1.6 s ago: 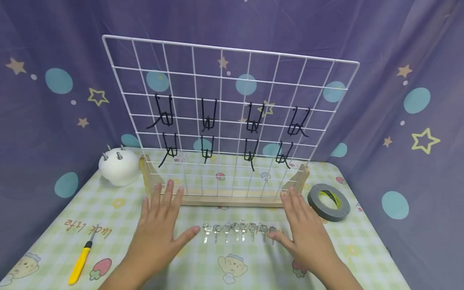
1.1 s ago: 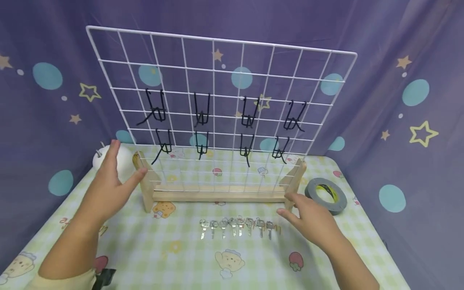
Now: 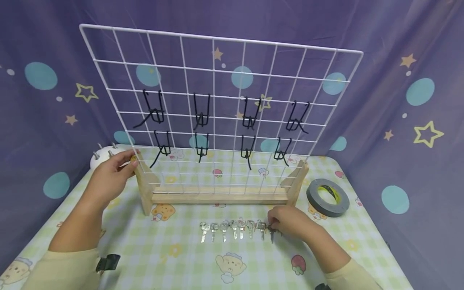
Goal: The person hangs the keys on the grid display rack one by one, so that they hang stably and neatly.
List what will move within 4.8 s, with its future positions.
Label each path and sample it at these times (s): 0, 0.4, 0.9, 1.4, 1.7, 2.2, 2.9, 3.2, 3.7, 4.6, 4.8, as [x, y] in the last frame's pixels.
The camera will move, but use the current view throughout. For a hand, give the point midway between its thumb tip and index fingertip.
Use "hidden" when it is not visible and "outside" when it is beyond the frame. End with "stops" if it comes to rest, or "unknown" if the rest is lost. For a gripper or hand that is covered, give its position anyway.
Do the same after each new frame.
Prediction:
silver key with ring: [272, 230] [272, 226] [279, 201] [287, 176] [284, 173] [280, 165] [277, 161] stops
right hand: [266, 226] [268, 220] [276, 197] [288, 168] [286, 165] [281, 159] [280, 155] [288, 159] [259, 204] [253, 223] [255, 219]

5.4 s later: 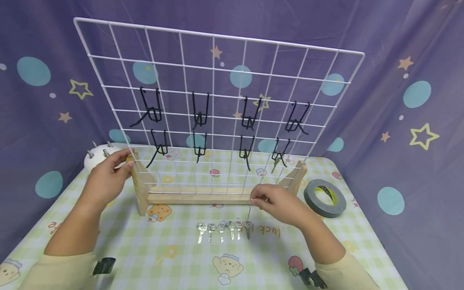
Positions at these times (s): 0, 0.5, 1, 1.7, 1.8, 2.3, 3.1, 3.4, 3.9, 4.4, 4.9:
silver key with ring: [250, 209] [249, 185] [250, 179] [244, 174] [244, 171] [243, 163] stops
right hand: [246, 203] [249, 180] [251, 173] [246, 171] [244, 169] [242, 160] [244, 161] [240, 184] [242, 219] [241, 226] [244, 219]

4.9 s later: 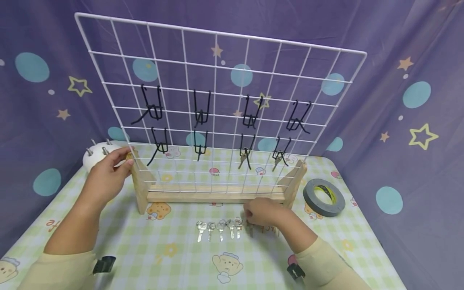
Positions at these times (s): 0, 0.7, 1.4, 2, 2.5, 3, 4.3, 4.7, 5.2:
silver key with ring: [248, 225] [225, 207] [200, 183] [198, 168] [199, 163] [199, 156] stops
silver key with ring: [239, 228] [239, 228] [239, 228] [239, 228] [239, 228] [239, 228] [238, 228] [237, 227] [215, 209]
right hand: [244, 218] [221, 204] [197, 177] [195, 163] [196, 156] [197, 151] [231, 221] [232, 221] [212, 209]

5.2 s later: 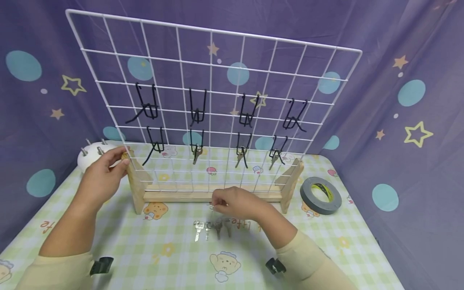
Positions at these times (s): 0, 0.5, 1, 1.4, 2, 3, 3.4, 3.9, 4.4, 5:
silver key with ring: [212, 209] [181, 208] [155, 192] [147, 180] [150, 172] [158, 152] [157, 156] stops
silver key with ring: [228, 227] [228, 227] [228, 227] [228, 227] [228, 227] [228, 227] [228, 227] [228, 227] [229, 228] [222, 218]
right hand: [209, 208] [177, 201] [153, 184] [142, 170] [144, 163] [154, 148] [165, 175] [214, 209] [221, 221] [219, 217]

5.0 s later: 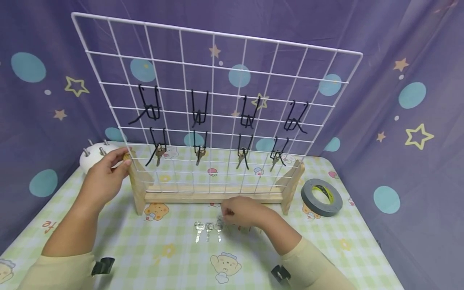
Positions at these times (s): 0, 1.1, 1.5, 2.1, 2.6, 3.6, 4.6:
silver key with ring: [223, 219] [265, 193] [298, 153] [297, 145] [294, 136] [291, 131] [291, 131]
right hand: [220, 218] [269, 187] [302, 145] [299, 136] [295, 130] [301, 136] [213, 219]

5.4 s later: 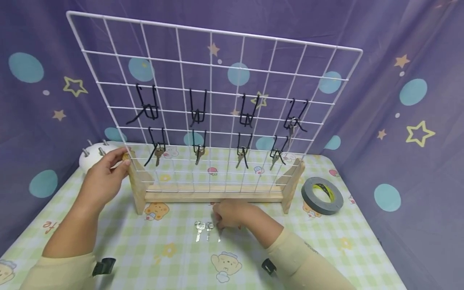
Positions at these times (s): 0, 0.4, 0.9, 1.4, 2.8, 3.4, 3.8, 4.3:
silver key with ring: [219, 231] [219, 231] [216, 223] [222, 224] [250, 142] [249, 136] [248, 129] [245, 126]
right hand: [213, 226] [215, 224] [211, 220] [217, 217] [249, 129] [246, 127] [245, 123] [247, 120]

